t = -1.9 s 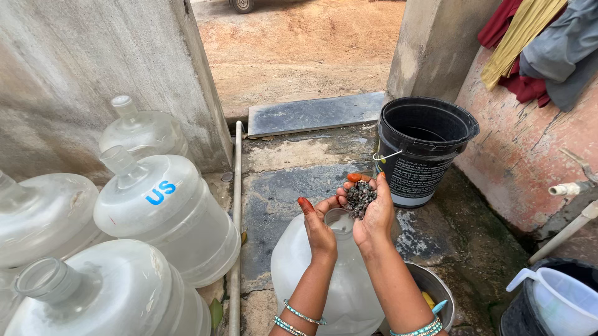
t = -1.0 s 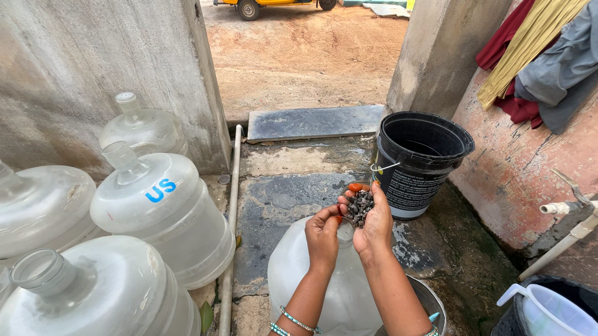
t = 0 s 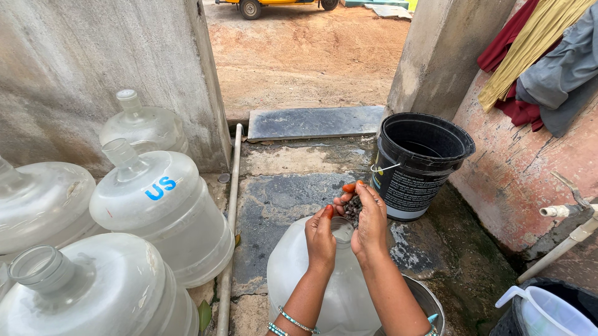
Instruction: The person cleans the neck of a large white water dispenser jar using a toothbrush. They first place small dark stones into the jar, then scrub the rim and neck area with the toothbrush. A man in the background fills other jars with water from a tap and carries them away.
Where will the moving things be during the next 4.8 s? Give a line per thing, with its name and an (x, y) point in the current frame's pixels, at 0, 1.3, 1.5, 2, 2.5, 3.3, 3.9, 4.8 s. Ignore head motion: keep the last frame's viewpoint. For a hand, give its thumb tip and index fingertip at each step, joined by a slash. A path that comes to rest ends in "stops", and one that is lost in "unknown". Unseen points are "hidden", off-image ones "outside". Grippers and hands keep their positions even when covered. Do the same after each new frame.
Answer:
large translucent white water jar: (332, 280) (332, 280) (332, 280) (332, 280) (332, 280) (329, 276) (331, 274) (332, 265)
left hand: (328, 207)/(344, 210) (311, 206)/(339, 207) (306, 206)/(334, 200) (306, 204)/(337, 206) (326, 208)/(339, 209) (334, 231)/(345, 211) (331, 238)/(345, 220) (324, 234)/(342, 220)
right hand: (362, 184)/(348, 189) (381, 182)/(333, 179) (380, 182)/(341, 168) (363, 183)/(335, 169) (376, 196)/(339, 168) (383, 192)/(370, 183) (371, 306)/(373, 296) (375, 301)/(368, 302)

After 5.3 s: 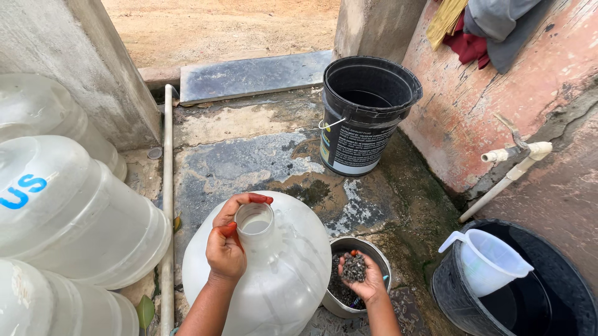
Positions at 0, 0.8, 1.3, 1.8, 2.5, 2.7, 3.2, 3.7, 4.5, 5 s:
large translucent white water jar: (257, 264) (252, 275) (248, 280) (250, 280) (244, 272) (244, 272) (244, 272) (244, 272) (242, 281) (253, 262)
handful of small dark stones: (354, 269) (360, 271) (369, 260) (305, 188) (269, 188) (267, 186) (266, 191) hidden hidden hidden
left hand: (231, 228)/(259, 201) (230, 217)/(257, 199) (230, 211)/(253, 197) (232, 202)/(260, 198) (220, 200)/(261, 191) (218, 199)/(262, 193) (215, 198)/(260, 184) (213, 200)/(261, 190) (253, 212)/(259, 189) (268, 214)/(247, 224)
right hand: (359, 251)/(353, 251) (367, 256)/(363, 250) (382, 248)/(375, 240) (323, 167)/(307, 160) (278, 159)/(262, 162) (275, 159)/(259, 163) (276, 164)/(253, 179) (270, 170)/(225, 171) (338, 229)/(325, 241) (331, 276)/(343, 270)

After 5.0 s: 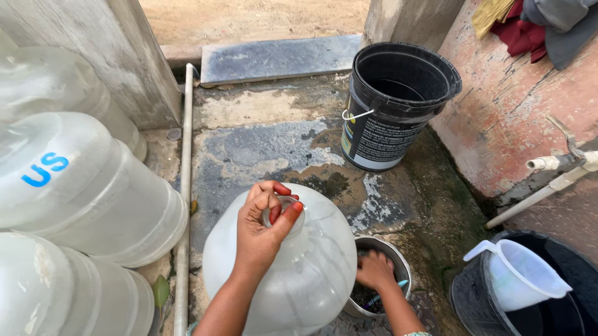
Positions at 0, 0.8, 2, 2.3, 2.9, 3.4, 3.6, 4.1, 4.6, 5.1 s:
large translucent white water jar: (279, 259) (277, 286) (253, 294) (257, 279) (249, 297) (241, 327) (241, 326) (251, 291) (245, 285) (245, 295)
purple and light blue toothbrush: (383, 295) hidden (323, 213) (308, 211) (300, 204) (302, 201) (290, 197) (286, 210) (287, 221) (293, 230)
left hand: (299, 208)/(276, 218) (266, 203)/(296, 194) (322, 268)/(318, 242) (307, 241)/(303, 234) (299, 245)/(297, 236) (287, 257)/(290, 239) (275, 252)/(287, 228) (277, 259)/(279, 204) (274, 260)/(281, 211) (274, 282)/(284, 229)
right hand: (349, 271)/(361, 265) (398, 292)/(395, 290) (360, 224)/(343, 208) (377, 242)/(366, 227) (383, 246)/(384, 206) unknown

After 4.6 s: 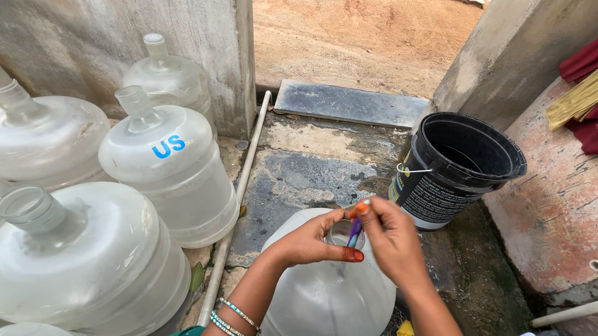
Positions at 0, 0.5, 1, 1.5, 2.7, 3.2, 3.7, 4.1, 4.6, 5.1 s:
large translucent white water jar: (327, 275) (327, 283) (329, 288) (328, 287) (332, 287) (331, 287) (330, 288) (331, 285) (337, 292) (330, 288)
purple and light blue toothbrush: (352, 240) (354, 250) (355, 259) (351, 259) (367, 239) (365, 241) (363, 240) (344, 247) (344, 252) (348, 256)
left hand: (359, 260)/(363, 226) (359, 275)/(365, 240) (360, 281)/(367, 246) (358, 282)/(366, 246) (358, 285)/(363, 251) (357, 286)/(363, 252) (356, 285)/(361, 252) (370, 276)/(354, 235) (357, 290)/(363, 256) (352, 286)/(371, 241)
right hand: (366, 203)/(358, 213) (370, 206)/(361, 222) (373, 212)/(363, 229) (369, 215)/(359, 229) (398, 202)/(385, 210) (398, 206)/(384, 211) (395, 206)/(381, 212) (359, 215)/(350, 224) (353, 226)/(349, 231) (359, 223)/(354, 230)

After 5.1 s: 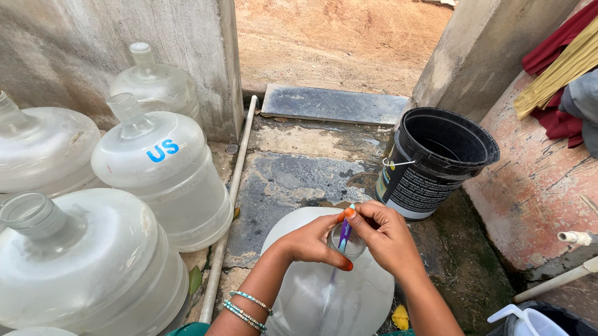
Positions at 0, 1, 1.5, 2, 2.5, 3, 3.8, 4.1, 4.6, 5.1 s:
purple and light blue toothbrush: (343, 244) (380, 236) (385, 241) (368, 244) (356, 238) (346, 252) (393, 242) (354, 253) stops
left hand: (348, 271)/(363, 229) (335, 286)/(355, 247) (338, 286)/(357, 247) (351, 279)/(357, 246) (354, 279)/(356, 246) (341, 287)/(353, 244) (333, 288)/(353, 248) (335, 288)/(352, 244) stops
right hand: (352, 212)/(347, 220) (412, 205)/(397, 212) (410, 212)/(395, 220) (393, 231)/(387, 225) (381, 212)/(379, 205) (355, 218)/(350, 225) (426, 220)/(403, 230) (352, 216)/(350, 232) (353, 211)/(352, 228) (355, 211)/(352, 230)

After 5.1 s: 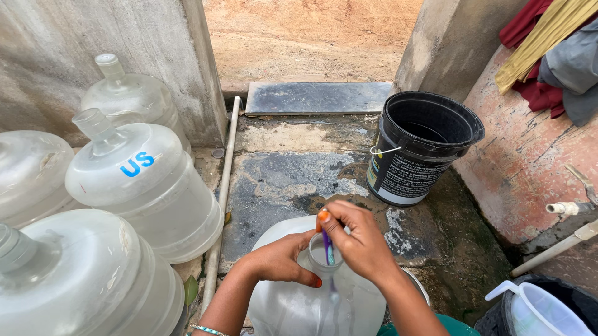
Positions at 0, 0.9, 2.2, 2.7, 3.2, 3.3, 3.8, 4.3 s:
purple and light blue toothbrush: (330, 252) (336, 241) (345, 242) (322, 241) (327, 237) (344, 234) (343, 237) (324, 242)
left hand: (317, 287)/(333, 237) (317, 288)/(335, 245) (331, 287)/(330, 234) (334, 269)/(321, 228) (322, 282)/(333, 242) (320, 282)/(332, 246) (317, 284)/(330, 247) (317, 292)/(332, 253)
right hand: (325, 210)/(326, 230) (349, 203)/(343, 219) (364, 212)/(352, 227) (333, 207)/(326, 218) (341, 201)/(329, 212) (372, 197)/(354, 206) (365, 199)/(350, 211) (331, 200)/(325, 218)

